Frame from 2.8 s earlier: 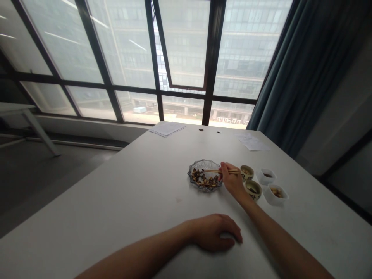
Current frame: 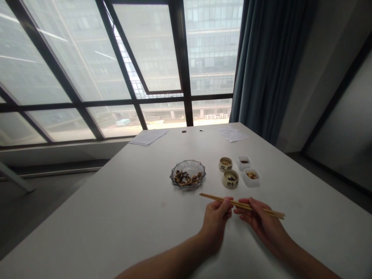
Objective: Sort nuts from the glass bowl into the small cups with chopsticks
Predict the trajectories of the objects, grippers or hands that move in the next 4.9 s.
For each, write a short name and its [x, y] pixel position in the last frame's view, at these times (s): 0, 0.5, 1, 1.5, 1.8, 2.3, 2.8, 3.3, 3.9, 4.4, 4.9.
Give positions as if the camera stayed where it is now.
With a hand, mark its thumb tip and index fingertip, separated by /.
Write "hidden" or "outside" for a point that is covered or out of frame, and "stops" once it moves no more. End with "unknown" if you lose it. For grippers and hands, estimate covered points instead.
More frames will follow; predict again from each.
pair of wooden chopsticks: [241, 205] [242, 207] [238, 207] [238, 208] [238, 207] [238, 208] [234, 208] [238, 206] [206, 161] [196, 164] [193, 164]
left hand: [230, 199]/[233, 201] [229, 201]/[233, 202] [228, 200]/[231, 204] [230, 204]/[233, 206] [231, 203]/[233, 205] [232, 203]/[234, 205] [230, 206]/[234, 212] [229, 201]/[230, 201] [229, 207]/[232, 204] stops
right hand: [248, 197]/[241, 201] [247, 200]/[235, 203] [245, 199]/[233, 203] [246, 199]/[237, 207] [246, 199]/[237, 206] [246, 198]/[236, 207] [244, 200]/[236, 209] [245, 196]/[237, 204] [197, 155]/[200, 164] [189, 157]/[194, 165] [187, 159]/[190, 166]

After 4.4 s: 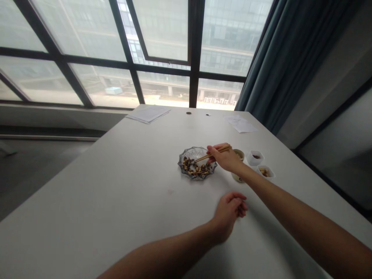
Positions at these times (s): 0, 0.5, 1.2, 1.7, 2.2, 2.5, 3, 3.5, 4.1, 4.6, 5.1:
pair of wooden chopsticks: [212, 154] [208, 154] [206, 153] [204, 153] [204, 153] [204, 153] [205, 152] [204, 152] [230, 152] [286, 190] [293, 202]
small dark nut: hidden hidden hidden hidden hidden hidden hidden hidden [204, 152] [243, 171] hidden
right hand: [205, 146]/[207, 155] [201, 147]/[203, 155] [201, 145]/[202, 154] [197, 144]/[201, 153] [199, 142]/[201, 154] [200, 140]/[200, 153] [202, 139]/[202, 151] [201, 141]/[200, 152] [227, 138]/[224, 151] [291, 178]/[277, 184] [298, 194]/[282, 193]

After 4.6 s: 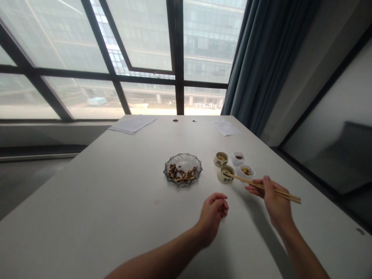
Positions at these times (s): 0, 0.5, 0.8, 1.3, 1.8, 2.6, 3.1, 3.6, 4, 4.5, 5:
pair of wooden chopsticks: [261, 187] [268, 197] [258, 201] [257, 202] [250, 206] [197, 173] [193, 170] [197, 168] [237, 177] [261, 198] [258, 202]
small dark nut: hidden hidden hidden hidden hidden hidden hidden [176, 164] [203, 161] [225, 174] hidden
left hand: [226, 203]/[226, 199] [225, 203]/[224, 200] [224, 202]/[222, 201] [221, 200]/[219, 199] [202, 220]/[202, 220] [192, 223]/[194, 224] [192, 222]/[196, 224] [192, 223]/[195, 224] stops
right hand: [263, 175]/[255, 182] [270, 189]/[260, 190] [264, 195]/[253, 194] [262, 196]/[251, 197] [255, 198]/[244, 199] [196, 165]/[192, 172] [190, 164]/[188, 172] [198, 156]/[193, 166] [243, 165]/[233, 172] [272, 190]/[256, 193] [266, 194]/[253, 195]

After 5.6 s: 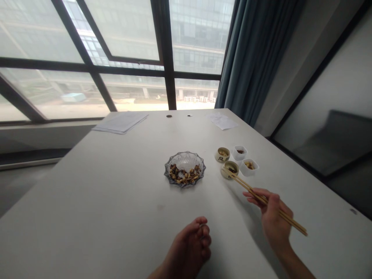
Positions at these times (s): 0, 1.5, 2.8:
pair of wooden chopsticks: [263, 200] [224, 175] [213, 176]
right hand: [272, 194]/[255, 192] [221, 162]/[215, 172] [205, 170]/[207, 183]

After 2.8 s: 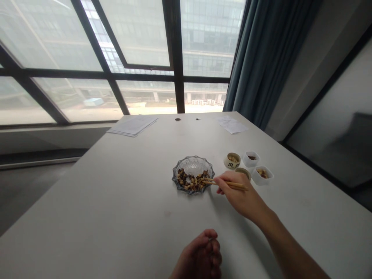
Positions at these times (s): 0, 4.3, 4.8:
pair of wooden chopsticks: [224, 184] [284, 157] [282, 154]
right hand: [216, 177]/[217, 191] [286, 144]/[279, 153] [286, 141]/[273, 147]

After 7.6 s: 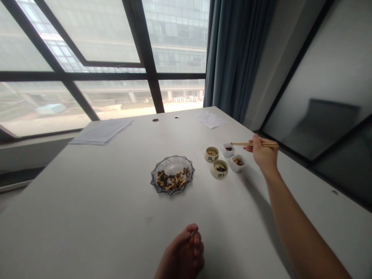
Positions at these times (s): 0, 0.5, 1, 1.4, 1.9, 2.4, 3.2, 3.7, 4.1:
pair of wooden chopsticks: [255, 144] [245, 145] [206, 170] [202, 173] [201, 173] [201, 171] [200, 173] [205, 170] [252, 143]
dark red dried fruit piece: hidden hidden hidden hidden hidden hidden hidden [182, 169] [223, 135]
right hand: [252, 133]/[250, 142] [246, 133]/[240, 142] [200, 167]/[201, 178] [194, 169]/[198, 181] [195, 167]/[201, 182] [197, 165]/[197, 177] [196, 166]/[197, 177] [204, 160]/[200, 171] [257, 130]/[247, 140]

